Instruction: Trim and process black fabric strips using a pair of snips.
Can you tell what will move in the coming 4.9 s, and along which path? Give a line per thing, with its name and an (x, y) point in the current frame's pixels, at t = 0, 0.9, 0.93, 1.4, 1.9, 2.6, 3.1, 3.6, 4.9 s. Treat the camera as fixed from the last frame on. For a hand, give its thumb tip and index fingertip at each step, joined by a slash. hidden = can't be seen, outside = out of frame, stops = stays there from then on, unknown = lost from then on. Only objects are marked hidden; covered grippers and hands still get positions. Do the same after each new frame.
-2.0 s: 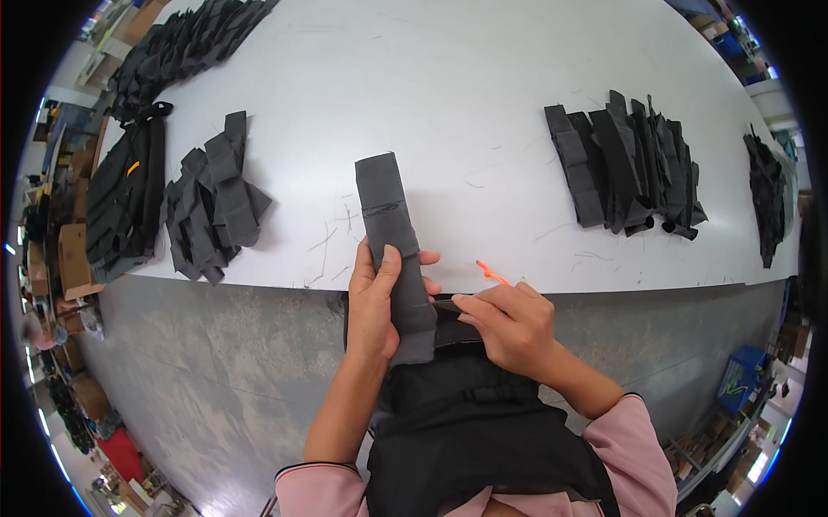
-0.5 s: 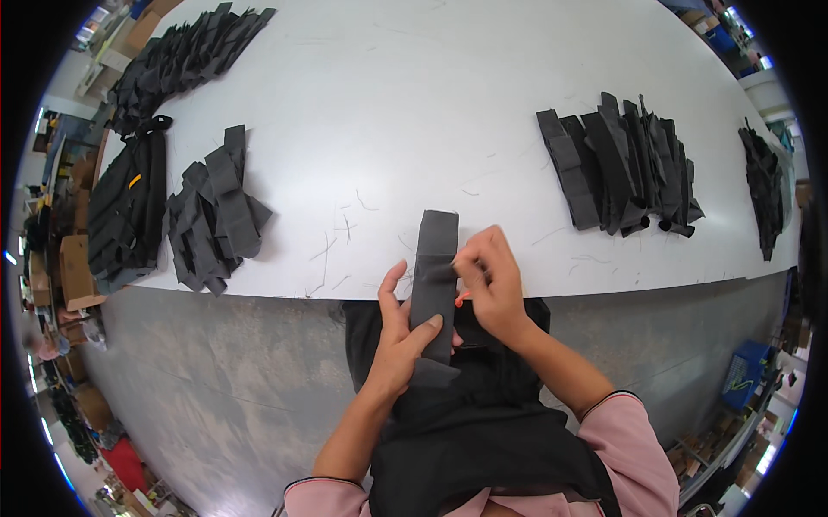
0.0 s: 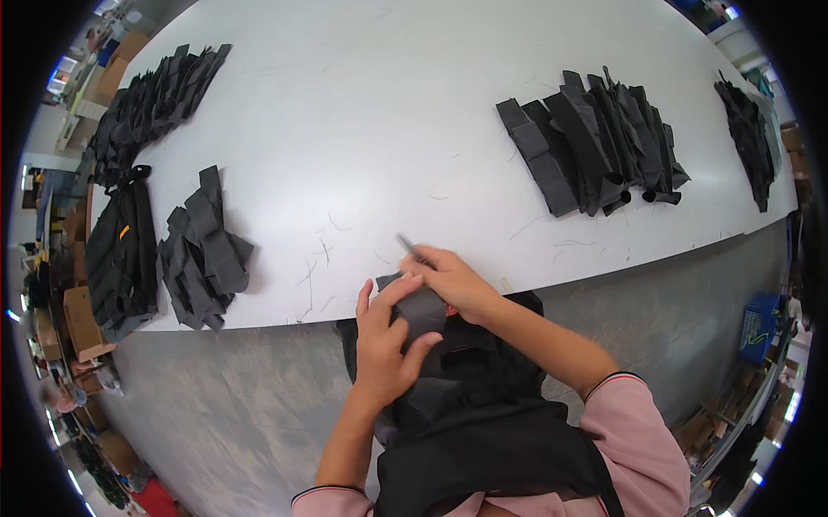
thread snips with orange cord: (417, 252) (447, 309) (449, 311) (441, 313) (443, 312) (453, 380) (442, 284) (454, 289) (444, 299)
black fabric strip: (417, 317) (395, 323) (396, 324) (396, 326) (402, 329) (394, 315) (410, 292) (399, 288) (418, 304)
left hand: (438, 336)/(411, 328) (398, 324)/(403, 306) (398, 325)/(402, 306) (395, 325)/(404, 307) (405, 329)/(413, 313) (376, 260)/(389, 260) (408, 304)/(405, 286) (400, 293)/(401, 286) (419, 314)/(418, 305)
right hand: (403, 274)/(404, 276) (447, 316)/(444, 299) (450, 317)/(447, 300) (443, 317)/(434, 300) (438, 322)/(431, 300) (443, 371)/(424, 347) (420, 306)/(430, 302) (453, 292)/(452, 271) (452, 304)/(436, 284)

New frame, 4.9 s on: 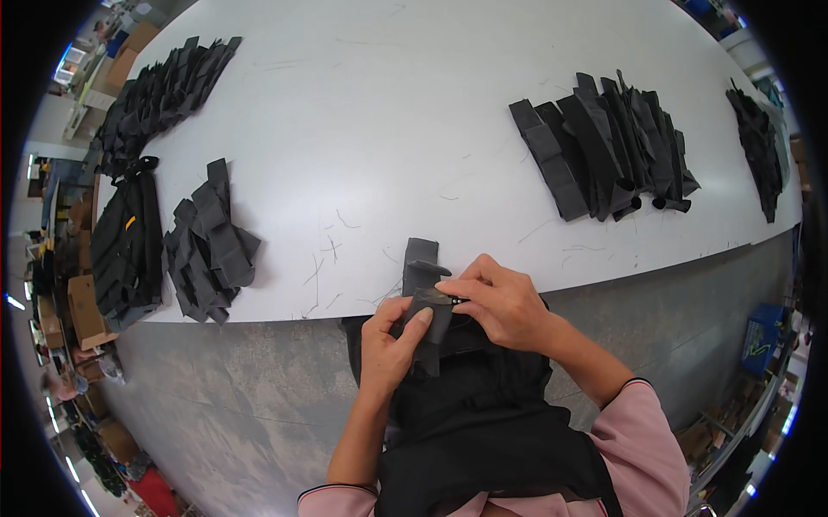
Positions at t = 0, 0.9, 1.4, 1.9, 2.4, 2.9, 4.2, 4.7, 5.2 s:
thread snips with orange cord: (453, 300) (464, 324) (479, 289) (467, 312) (473, 314) (458, 327) stops
left hand: (427, 314)/(426, 305) (424, 305)/(413, 325) (409, 286)/(410, 308) (401, 284)/(409, 299) (402, 285)/(410, 300) (401, 291)/(409, 304) (412, 291)/(417, 308) (413, 289)/(419, 308) (417, 285)/(416, 308)
right hand: (461, 305)/(445, 285) (461, 316)/(445, 291) (459, 298)/(465, 271) (456, 325)/(453, 305) (460, 327)/(460, 307) (460, 336)/(455, 318) (454, 340)/(454, 320) (452, 337)/(455, 319) (459, 331)/(463, 313)

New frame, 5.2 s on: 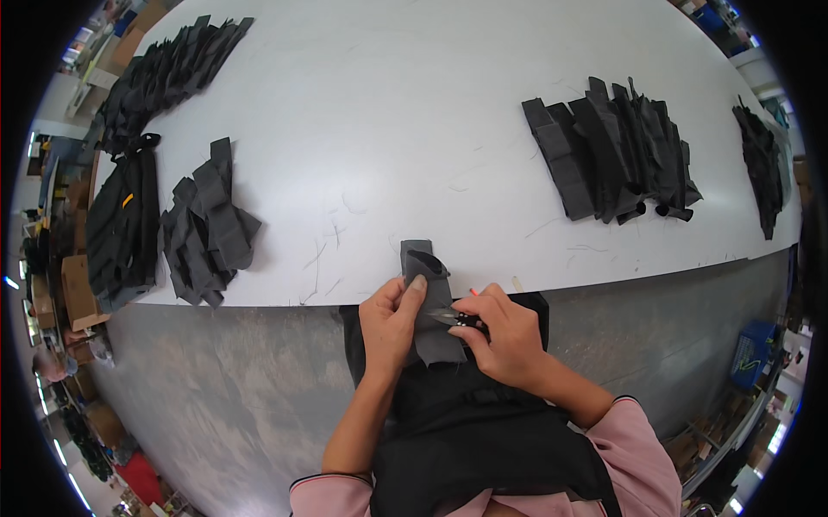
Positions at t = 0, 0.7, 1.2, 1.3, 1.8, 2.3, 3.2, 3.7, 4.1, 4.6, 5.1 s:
thread snips with orange cord: (462, 319) (553, 178) (500, 221) (480, 240) (471, 226) (452, 246) (441, 295) (450, 297) (440, 317) (436, 324) (471, 337)
black fabric strip: (430, 301) (246, 219) (264, 222) stops
black fabric strip: (559, 159) (552, 143) (481, 202) (451, 215) (446, 221) (418, 280) (417, 318) (417, 323) (409, 340) (412, 348) (442, 297)
left hand: (422, 277)/(419, 301) (226, 247)/(229, 242) (466, 234)/(432, 201) (466, 230)/(426, 200) (449, 261)/(422, 210) (397, 261)/(406, 271) (384, 263)/(413, 295) (388, 261)/(419, 298) (390, 270)/(421, 309) (401, 276)/(426, 312) (418, 301)/(424, 275)
right hand: (462, 325)/(468, 307) (550, 184)/(565, 168) (485, 225)/(498, 221) (463, 244)/(470, 242) (450, 245)/(459, 232) (439, 287)/(434, 270) (448, 303)/(440, 281) (453, 303)/(445, 285) (457, 320)/(445, 309) (453, 321)/(445, 311) (476, 312)/(464, 308)

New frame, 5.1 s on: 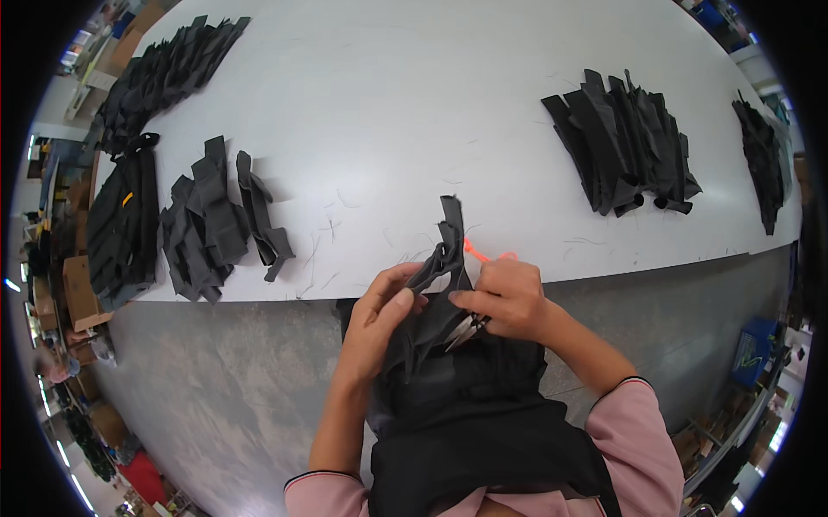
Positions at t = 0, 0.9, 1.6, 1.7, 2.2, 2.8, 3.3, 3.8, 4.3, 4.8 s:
thread snips with orange cord: (467, 328) (455, 302) (444, 299) (443, 293) (444, 262) (428, 323) (422, 327) (423, 328) (416, 299) (417, 299)
black fabric strip: (436, 287) (404, 259) (404, 259) (404, 258) (373, 251) (362, 259) (364, 259) (367, 259) (370, 256) (375, 259)
left hand: (413, 291)/(420, 265) (420, 305)/(391, 257) (421, 302)/(383, 254) (421, 302)/(384, 255) (389, 278)/(388, 251) (327, 260)/(378, 237) unknown
right hand: (472, 303)/(459, 298) (465, 307)/(452, 283) (463, 306)/(453, 287) (465, 303)/(456, 284) (432, 280)/(428, 254) (429, 328)/(424, 306) (423, 333)/(421, 314) (427, 330)/(425, 316) (417, 307)/(415, 287) (423, 307)/(419, 291)

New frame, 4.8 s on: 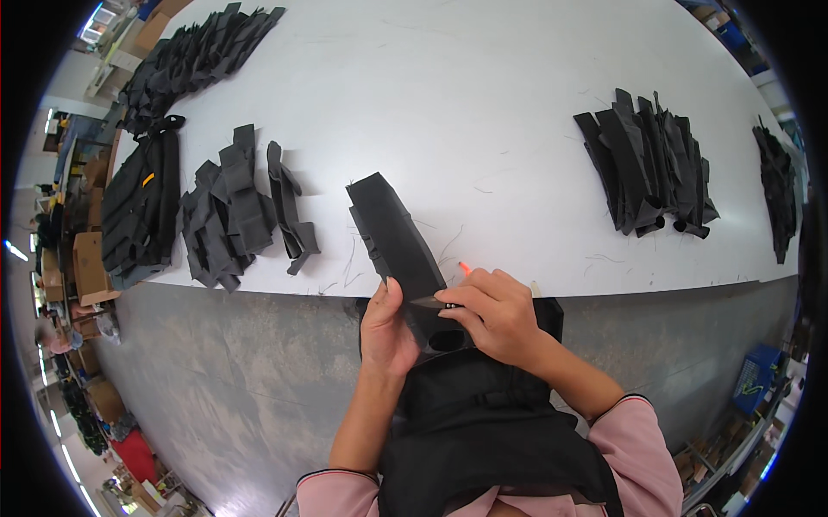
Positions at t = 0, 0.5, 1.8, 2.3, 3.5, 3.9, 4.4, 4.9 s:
thread snips with orange cord: (444, 304) (477, 297) (468, 316) (463, 316) (438, 338) (437, 342) (431, 342) (441, 331)
black fabric strip: (404, 261) (401, 265) (403, 269) (398, 286) (415, 293) (421, 296) (425, 297) (412, 279)
left hand: (387, 278)/(412, 259) (380, 277)/(401, 259) (389, 279)/(406, 270) (390, 287)/(400, 303) (422, 288)/(426, 319) (421, 287)/(428, 320) (424, 289)/(434, 319) (399, 284)/(445, 279)
right hand: (449, 313)/(447, 296) (472, 309)/(474, 287) (472, 319)/(474, 305) (457, 323)/(457, 305) (443, 343)/(436, 330) (445, 344)/(435, 333) (440, 346)/(431, 332) (432, 339)/(435, 307)

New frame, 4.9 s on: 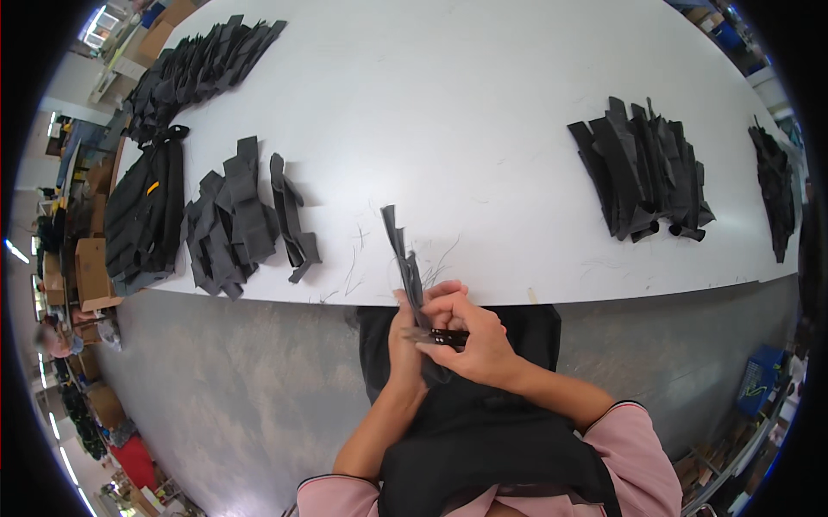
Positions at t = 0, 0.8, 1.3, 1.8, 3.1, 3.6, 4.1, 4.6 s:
thread snips with orange cord: (440, 336) (467, 281) (484, 287) (461, 291) (473, 267) (489, 276) (501, 273) (499, 285)
black fabric strip: (413, 287) (419, 299) (421, 306) (434, 312) (441, 329) (440, 332) (445, 338) (448, 340)
left hand: (399, 291)/(445, 287) (422, 298)/(431, 289) (425, 301)/(433, 294) (440, 308)/(437, 291) (423, 293)/(446, 262) (428, 300)/(460, 281) (437, 307)/(461, 278) (442, 310)/(470, 286)
right hand: (431, 344)/(434, 313) (472, 288)/(466, 265) (478, 293)/(473, 271) (466, 299)/(462, 279) (467, 274)/(470, 259) (480, 282)/(481, 269) (491, 284)/(494, 265) (494, 291)/(496, 274)

